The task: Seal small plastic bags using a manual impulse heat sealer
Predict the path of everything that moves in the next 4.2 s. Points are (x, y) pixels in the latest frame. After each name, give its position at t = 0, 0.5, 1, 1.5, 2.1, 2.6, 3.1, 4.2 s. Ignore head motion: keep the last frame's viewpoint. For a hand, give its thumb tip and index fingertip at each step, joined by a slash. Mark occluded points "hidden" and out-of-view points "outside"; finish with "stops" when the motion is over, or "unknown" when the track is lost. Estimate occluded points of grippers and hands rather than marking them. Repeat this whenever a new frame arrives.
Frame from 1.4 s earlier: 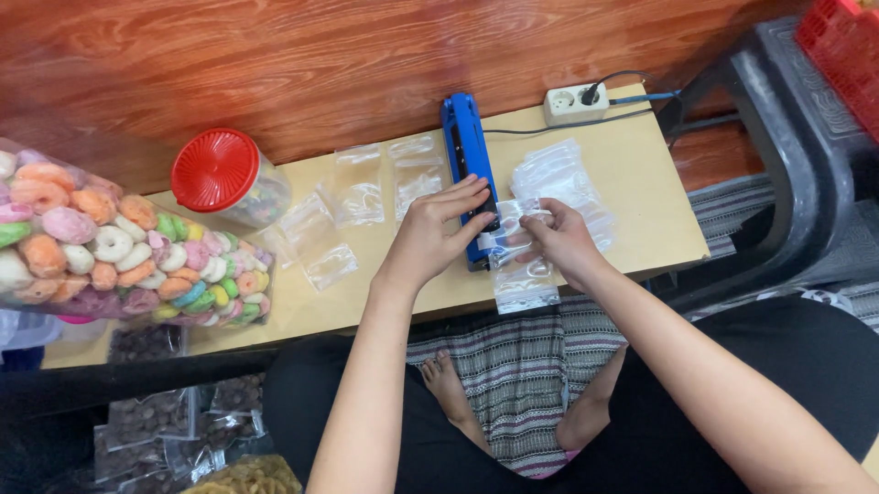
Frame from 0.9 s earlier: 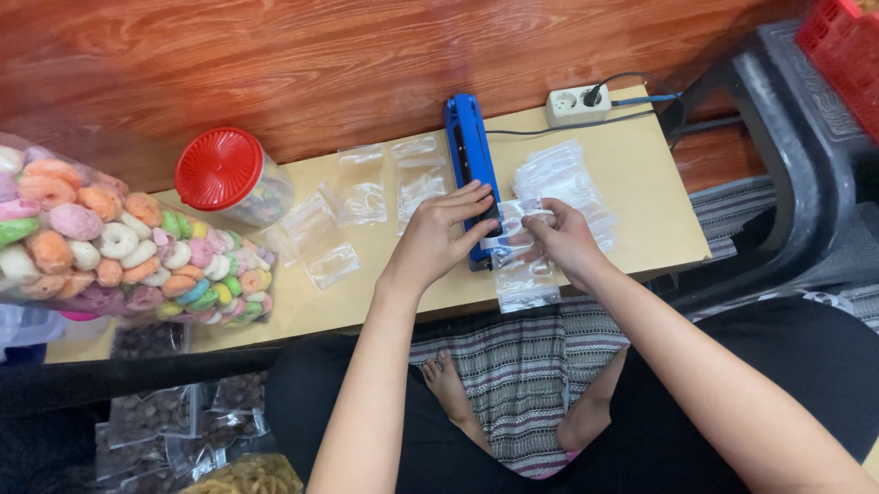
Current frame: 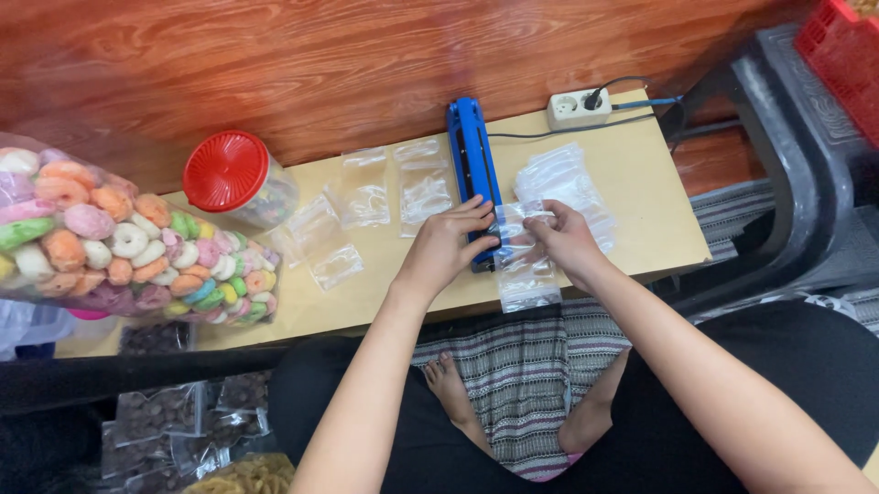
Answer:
small clear plastic bag: (525, 258) (524, 257) (524, 258) (535, 273) (519, 272) (525, 248) stops
blue heat sealer lever arm: (477, 178) (476, 178) (477, 175) (480, 158) (480, 158) (479, 153) (481, 154) (480, 162)
left hand: (497, 243)/(498, 219) (499, 244)/(499, 221) (503, 227)/(500, 203) (528, 267)/(511, 235) (498, 246)/(497, 232) (488, 198)/(489, 166) (490, 198)/(491, 168) (496, 211)/(493, 183)
right hand: (523, 222)/(525, 213) (525, 221)/(525, 212) (527, 222)/(526, 212) (521, 233)/(524, 229) (523, 231)/(519, 235) (529, 215)/(529, 218) stops

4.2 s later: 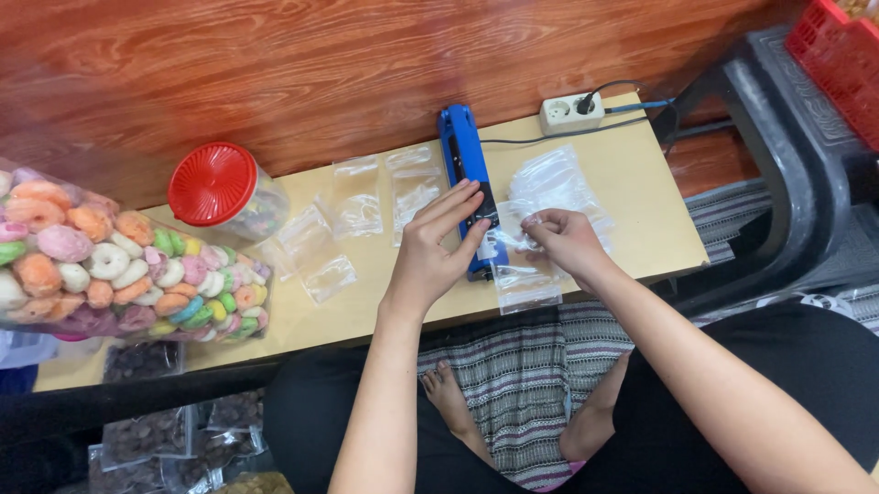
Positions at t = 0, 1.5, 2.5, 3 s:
small clear plastic bag: (523, 257) (522, 259) (532, 248) (560, 234)
left hand: (490, 222)/(486, 194) (487, 258)/(484, 239) (454, 204)/(450, 170) (434, 247)/(438, 243)
right hand: (519, 225)/(519, 225) (522, 231)/(520, 225) (533, 219)/(530, 217) (569, 188)/(581, 167)

